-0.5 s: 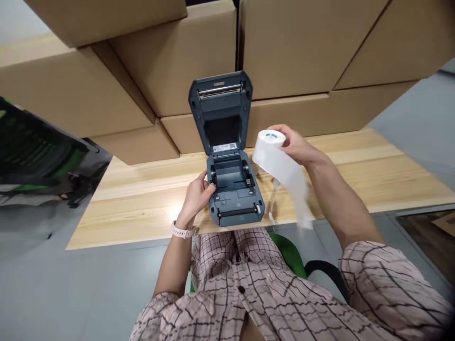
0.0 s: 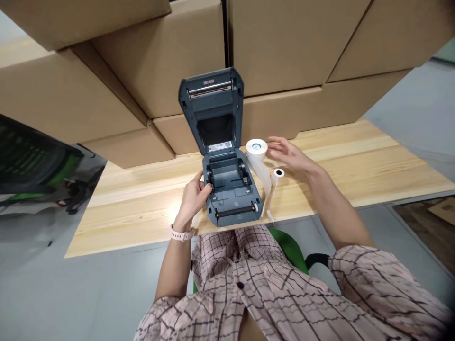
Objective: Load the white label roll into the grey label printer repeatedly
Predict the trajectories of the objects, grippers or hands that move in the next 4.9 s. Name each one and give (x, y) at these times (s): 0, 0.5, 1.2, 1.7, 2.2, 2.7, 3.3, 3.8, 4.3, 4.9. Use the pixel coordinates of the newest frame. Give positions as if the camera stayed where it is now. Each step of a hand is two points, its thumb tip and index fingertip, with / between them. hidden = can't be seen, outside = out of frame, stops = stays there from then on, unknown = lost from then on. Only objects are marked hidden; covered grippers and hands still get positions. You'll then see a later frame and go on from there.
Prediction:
grey label printer: (225, 161) (226, 161) (225, 160) (225, 162) (225, 162) (225, 162) (223, 162) (224, 166) (228, 186) (229, 186)
small white paper roll with black core: (278, 177) (323, 180) (227, 188) stops
left hand: (211, 186)/(209, 170) (211, 186)/(212, 172) (213, 185)/(209, 170) (212, 184)/(208, 170) (212, 184)/(207, 171) (220, 180)/(200, 159) (230, 203)/(210, 174) (231, 217)/(199, 184) (223, 214)/(199, 185) (222, 231)/(229, 246)
right hand: (267, 158)/(267, 144) (320, 175)/(281, 173) (224, 195)/(215, 193) (254, 237)/(221, 195) (233, 224)/(219, 206) (236, 222)/(220, 215) (240, 246)/(223, 222) (260, 65)/(227, 77) (248, 198)/(234, 184) (250, 197)/(233, 186)

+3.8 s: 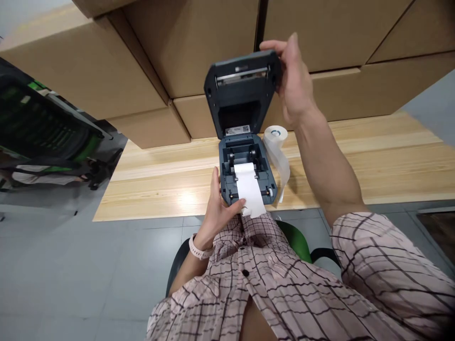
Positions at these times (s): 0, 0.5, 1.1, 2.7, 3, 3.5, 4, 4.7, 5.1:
grey label printer: (242, 147) (245, 167) (246, 167) (243, 149) (242, 143) stops
small white paper roll with black core: (244, 170) (244, 170) (244, 170) (244, 170) (244, 170) (243, 168) (263, 162) (305, 169) (305, 169)
left hand: (244, 198)/(215, 165) (238, 193)/(217, 164) (236, 209)/(240, 225) (229, 163)/(222, 152) (231, 165)/(222, 151) (231, 166)/(223, 151) (225, 167)/(222, 148) (226, 167)/(221, 147) (225, 166)/(219, 146)
right hand: (295, 33)/(255, 49) (265, 180)/(251, 165) (266, 179)/(250, 168) (281, 61)/(252, 42) outside/(245, 32) (237, 160)/(239, 167) (269, 171)/(243, 158) (306, 153)/(299, 129) (277, 148)/(266, 138)

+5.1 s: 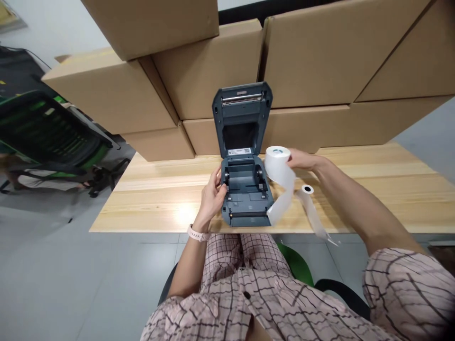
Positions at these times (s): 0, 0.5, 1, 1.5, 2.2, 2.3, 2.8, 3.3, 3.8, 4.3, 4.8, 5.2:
grey label printer: (243, 162) (242, 157) (243, 159) (243, 161) (242, 161) (243, 161) (243, 162) (246, 186) stops
large white label roll: (277, 162) (243, 177) (243, 181) (243, 178) (243, 178) (243, 178) (243, 178) hidden hidden hidden hidden hidden
left hand: (227, 184)/(222, 164) (226, 185)/(222, 164) (225, 185)/(222, 165) (227, 185)/(224, 165) (227, 184)/(221, 168) (229, 188)/(220, 171) (242, 216)/(219, 189) (242, 226)/(214, 194) (234, 202)/(224, 182) (236, 208)/(228, 188) (253, 245)/(249, 254) (215, 220)/(222, 226)
right hand: (277, 170)/(267, 160) (245, 192)/(239, 176) (238, 193)/(237, 177) (248, 231)/(234, 209) (240, 240)/(232, 210) (242, 244)/(233, 213) (283, 82)/(268, 80) (271, 195)/(252, 185) (265, 204)/(273, 179) (267, 208)/(272, 180) (265, 207)/(270, 180) (252, 208)/(246, 198)

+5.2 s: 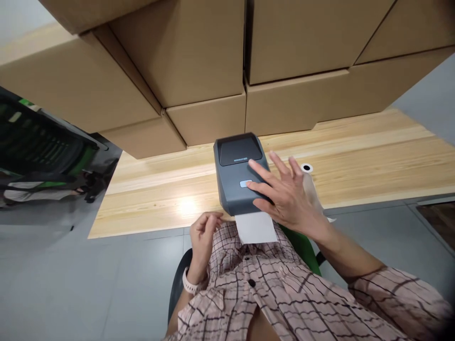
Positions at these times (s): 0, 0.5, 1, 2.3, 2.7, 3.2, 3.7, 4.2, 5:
grey label printer: (243, 173) (244, 172) (244, 170) (237, 142) (239, 148) stops
large white label roll: hidden hidden hidden (239, 166) (292, 139) (272, 146) stops
small white paper roll with black core: (306, 171) (306, 171) (306, 171) (306, 171) (306, 171) (306, 171) (307, 168) (237, 176) (237, 175)
left hand: (215, 210)/(222, 214) (223, 205)/(214, 182) (216, 204)/(215, 181) (223, 176)/(226, 163) (222, 176)/(225, 163) (222, 176)/(225, 162) (222, 176)/(225, 160) stops
right hand: (251, 194)/(244, 184) (288, 194)/(274, 163) (293, 196)/(271, 165) (237, 179)/(220, 152) (290, 151)/(268, 118) (281, 150)/(275, 129) (304, 177)/(293, 172) (235, 179)/(226, 172) (242, 199)/(227, 184)

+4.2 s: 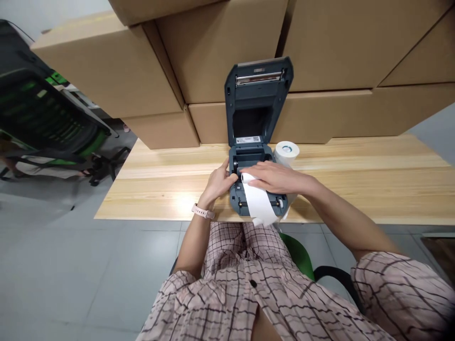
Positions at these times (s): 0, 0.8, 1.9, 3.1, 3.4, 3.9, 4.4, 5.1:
grey label printer: (253, 152) (252, 151) (252, 152) (259, 175) (258, 175) (257, 176) (257, 175) (263, 166)
left hand: (234, 177)/(236, 162) (234, 177)/(235, 159) (246, 179)/(236, 156) (259, 219)/(221, 176) (253, 194)/(226, 171) (236, 215)/(234, 215) (269, 224)/(266, 238) (226, 174)/(223, 172)
right hand: (247, 181)/(238, 174) (252, 202)/(238, 185) (253, 219)/(240, 203) (278, 197)/(267, 184) (277, 197)/(266, 184) (280, 196)/(264, 188) (266, 198)/(257, 186) (305, 181)/(303, 117)

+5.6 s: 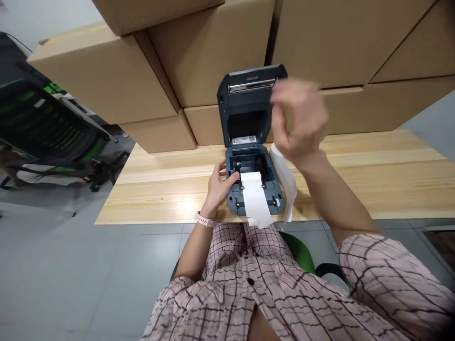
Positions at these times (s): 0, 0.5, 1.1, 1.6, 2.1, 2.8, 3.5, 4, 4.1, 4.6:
large white label roll: (278, 155) (278, 155) (278, 155) (283, 155) (267, 163) (248, 173) (249, 169) stops
small white paper roll with black core: (251, 178) (252, 178) (317, 181) (314, 184) stops
right hand: (265, 113)/(259, 102) (249, 180)/(236, 171) (316, 188)/(311, 174) (288, 167)/(277, 146) unknown

